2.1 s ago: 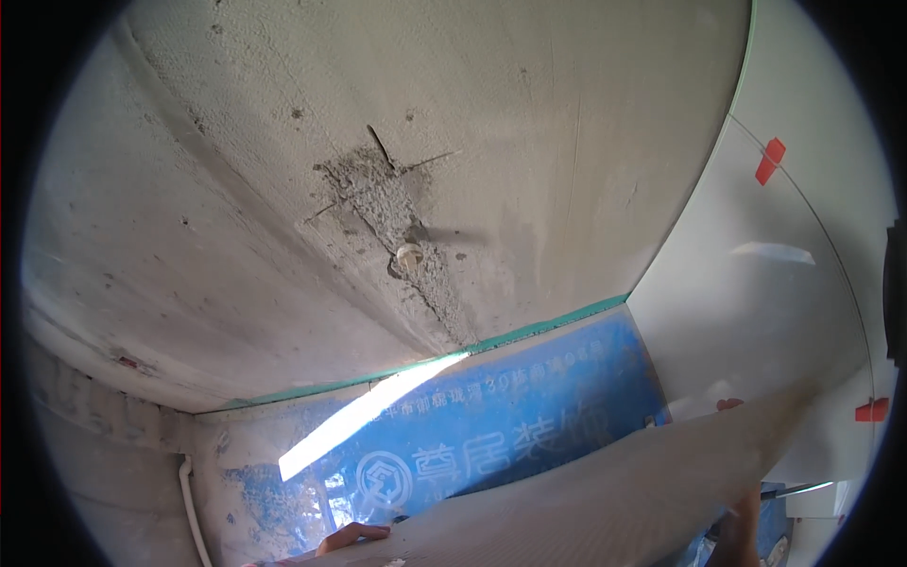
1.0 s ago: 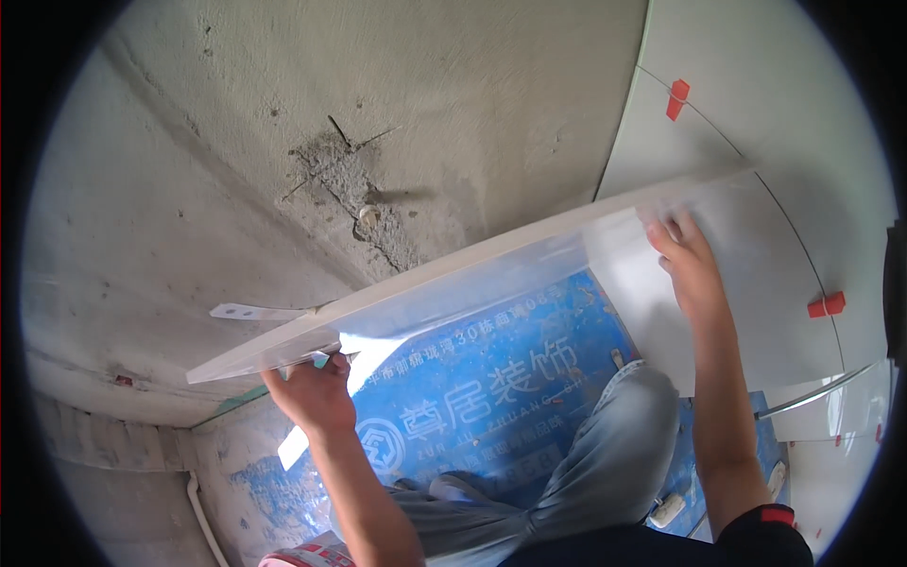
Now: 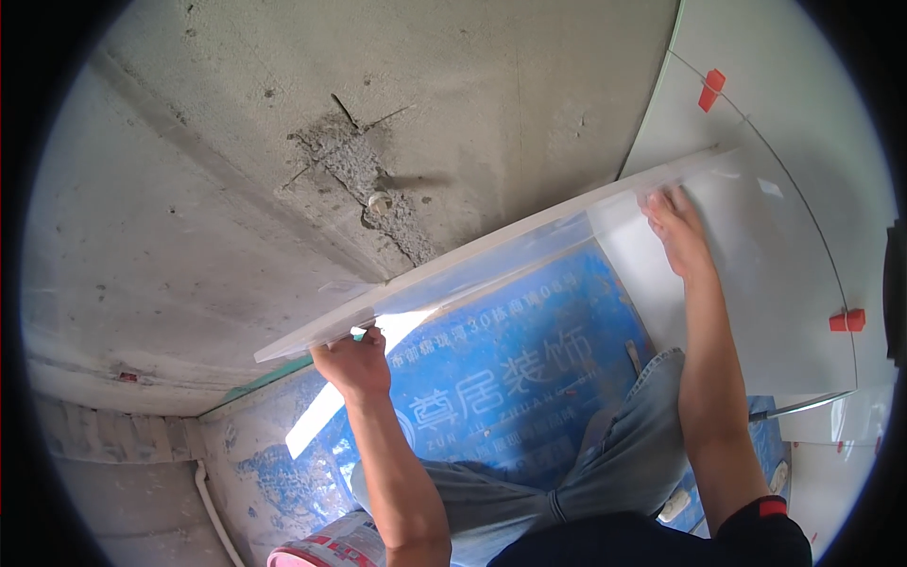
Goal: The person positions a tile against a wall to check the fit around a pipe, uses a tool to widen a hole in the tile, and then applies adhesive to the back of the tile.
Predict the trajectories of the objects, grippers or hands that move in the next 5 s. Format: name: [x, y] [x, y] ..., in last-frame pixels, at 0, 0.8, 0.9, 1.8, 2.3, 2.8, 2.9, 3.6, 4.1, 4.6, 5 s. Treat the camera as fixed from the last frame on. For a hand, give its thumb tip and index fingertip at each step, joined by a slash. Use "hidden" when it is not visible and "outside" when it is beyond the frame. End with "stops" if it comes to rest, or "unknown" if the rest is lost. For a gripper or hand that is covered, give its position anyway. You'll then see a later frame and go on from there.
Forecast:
large light grey tile with a hole: [489, 266] [505, 258] [503, 255] [514, 244] [510, 219] [510, 190] [512, 190] [469, 204] [501, 185] stops
left hand: [311, 322]/[331, 299] [321, 314]/[342, 292] [319, 316]/[339, 294] [327, 305]/[350, 283] [318, 299]/[348, 277] [300, 274]/[329, 253] [307, 268]/[333, 248] [409, 279]/[380, 280] [400, 274]/[394, 271] stops
right hand: [653, 194]/[658, 184] [657, 191]/[656, 185] [655, 191]/[656, 184] [661, 179]/[656, 180] [641, 169]/[644, 165] [591, 132]/[662, 100] [577, 119]/[632, 75] [577, 100]/[603, 90] [559, 90]/[586, 72] stops

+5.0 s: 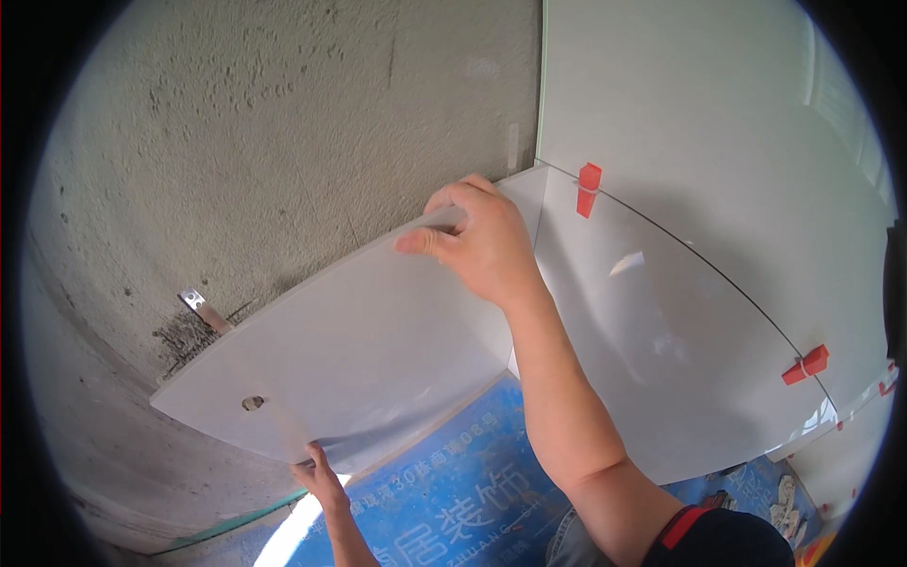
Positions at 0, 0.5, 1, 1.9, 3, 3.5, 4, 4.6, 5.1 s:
large light grey tile with a hole: [380, 352] [359, 360] [353, 363] [344, 367] [340, 370] [338, 378] [334, 371] stops
left hand: [310, 442]/[306, 444] [323, 440]/[308, 444] [319, 439]/[307, 451] [312, 441]/[309, 448] [303, 437]/[288, 437] [298, 449]/[286, 446] [292, 441]/[283, 447] stops
right hand: [402, 246]/[436, 213] [422, 230]/[445, 210] [419, 222]/[447, 204] [426, 212]/[456, 202] [429, 232]/[452, 211] [411, 234]/[446, 214] [409, 218]/[441, 196] stops

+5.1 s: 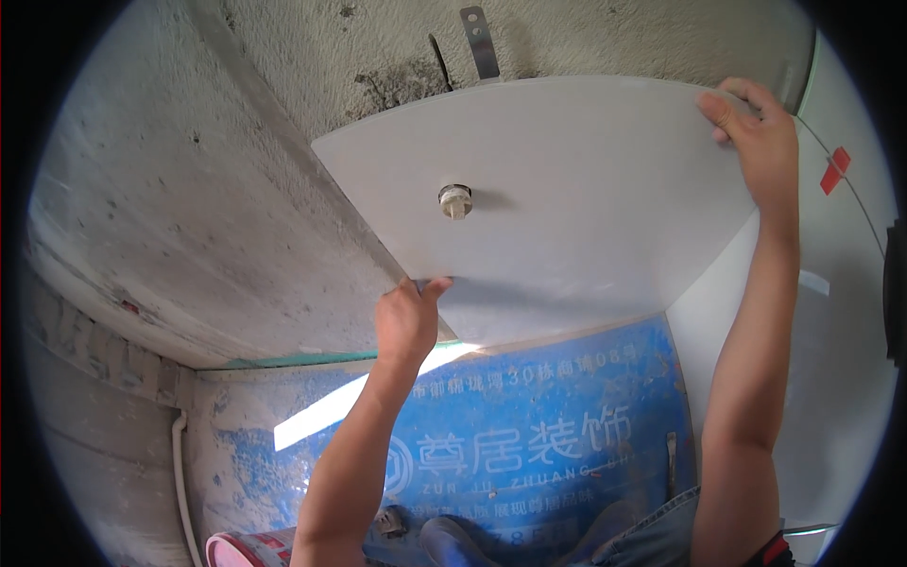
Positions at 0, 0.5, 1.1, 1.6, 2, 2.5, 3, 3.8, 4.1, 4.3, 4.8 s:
large light grey tile with a hole: [548, 213] [577, 211] [593, 208] [588, 213] [587, 199] [598, 208] [552, 219] [569, 211] [568, 206] [558, 206] [555, 208]
left hand: [445, 279]/[426, 293] [444, 280]/[425, 289] [431, 297]/[409, 303] [493, 315]/[446, 307] [489, 315]/[453, 301] [494, 315]/[447, 309] [503, 320]/[456, 329] [496, 321]/[461, 326] [493, 336]/[456, 327] [481, 334]/[450, 319] [461, 311]/[435, 332]
right hand: [697, 93]/[719, 93] [705, 105]/[726, 100] [690, 122]/[723, 76] [725, 143]/[761, 93] [719, 127]/[746, 85] [699, 136]/[733, 81] [721, 136]/[748, 92] [721, 131]/[749, 86] [721, 135]/[749, 89] [720, 134]/[746, 90] [701, 138]/[732, 92]

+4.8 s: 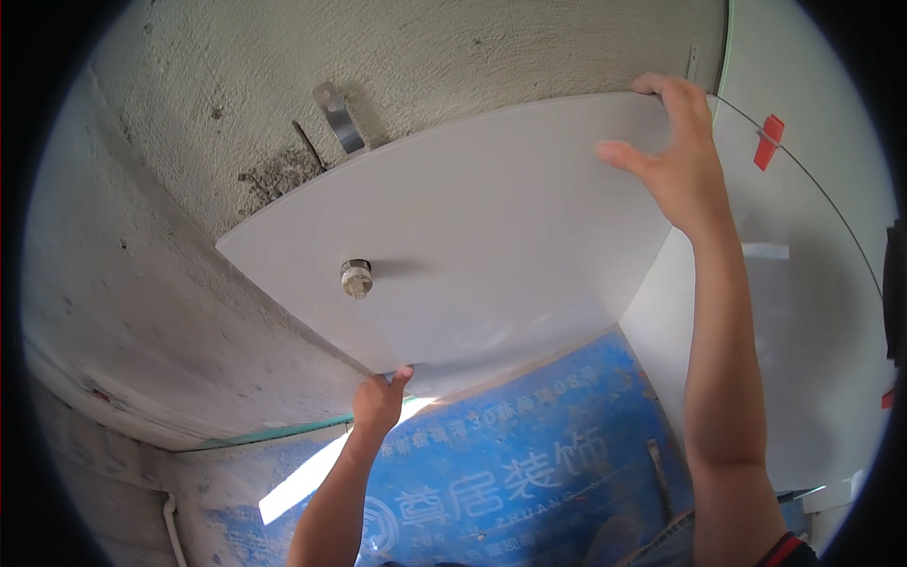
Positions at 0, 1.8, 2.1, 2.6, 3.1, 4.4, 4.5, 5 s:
large light grey tile with a hole: [479, 252] [512, 238] [494, 250] [476, 268] [478, 270] [476, 262] [472, 261] [479, 264]
left hand: [412, 366]/[393, 389] [403, 369]/[393, 368] [395, 379]/[379, 380] [364, 335]/[355, 347] [374, 340]/[372, 349] [374, 353]/[384, 364] [380, 354]/[388, 362] [399, 359]/[395, 363]
right hand: [617, 150]/[644, 92] [597, 145]/[626, 86] [627, 151]/[651, 95] [593, 140]/[621, 97] [597, 138]/[616, 98] [586, 121]/[615, 98] [589, 119]/[609, 93] [592, 127]/[618, 92]

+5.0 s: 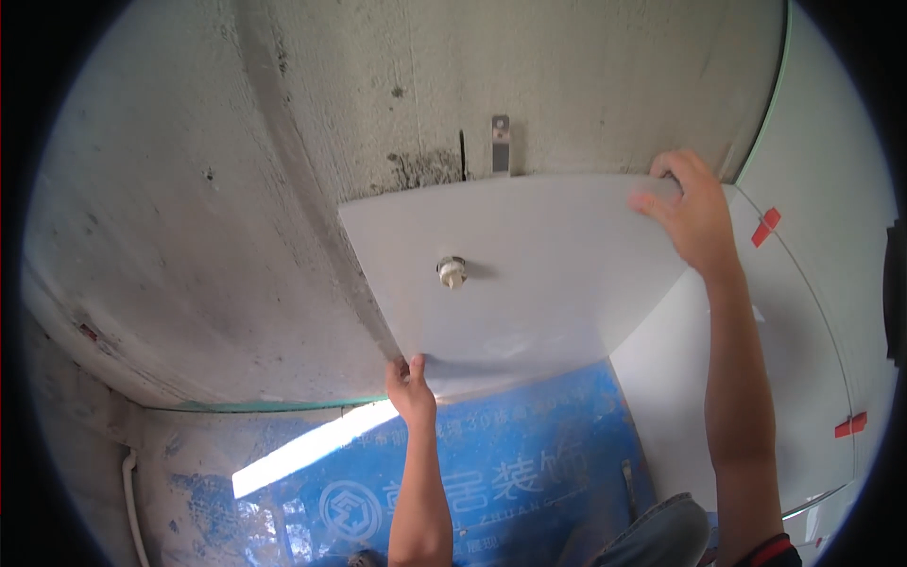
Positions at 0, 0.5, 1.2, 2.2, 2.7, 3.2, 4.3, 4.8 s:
large light grey tile with a hole: [524, 281] [531, 276] [531, 278] [529, 297] [528, 333] [416, 449] outside [391, 450]
left hand: [420, 354]/[412, 357] [428, 353]/[422, 361] [433, 352]/[425, 361] [433, 375]/[428, 383] [423, 412]/[419, 416] [370, 512]/[368, 507] unknown
right hand: [642, 196]/[666, 175] [643, 202]/[655, 181] [650, 203]/[660, 185] [658, 211]/[670, 196] [659, 228]/[671, 214] [577, 336]/[603, 309] outside/[475, 529] [647, 433]/[652, 429]

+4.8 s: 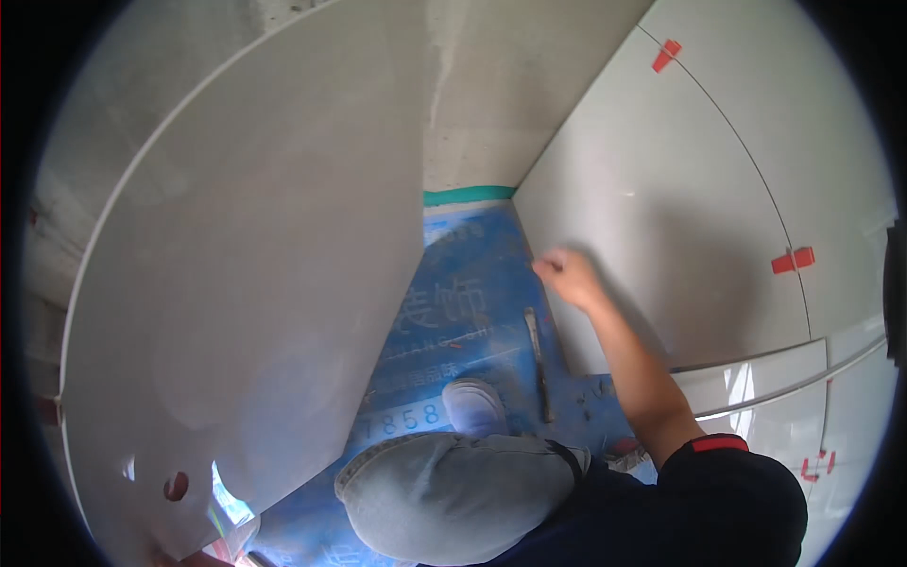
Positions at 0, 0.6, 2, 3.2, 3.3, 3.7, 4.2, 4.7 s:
large light grey tile with a hole: [262, 276] [141, 374] [117, 457] [114, 471] stops
steel chisel: [539, 364] [507, 304] [246, 465] [240, 459] [237, 454] [231, 451] [239, 451] [248, 463]
left hand: [143, 537]/[118, 508] [125, 491]/[111, 432] [101, 481]/[96, 415] [92, 483]/[93, 426] [93, 480]/[95, 426] [91, 483]/[91, 426] [92, 478]/[95, 424] [92, 486]/[90, 424]
right hand: [535, 267]/[542, 268] [490, 344]/[494, 340] [204, 488]/[182, 485] [201, 499]/[178, 484] [200, 498]/[178, 484] [197, 493]/[174, 479] [201, 487]/[179, 478] [205, 493]/[182, 484]

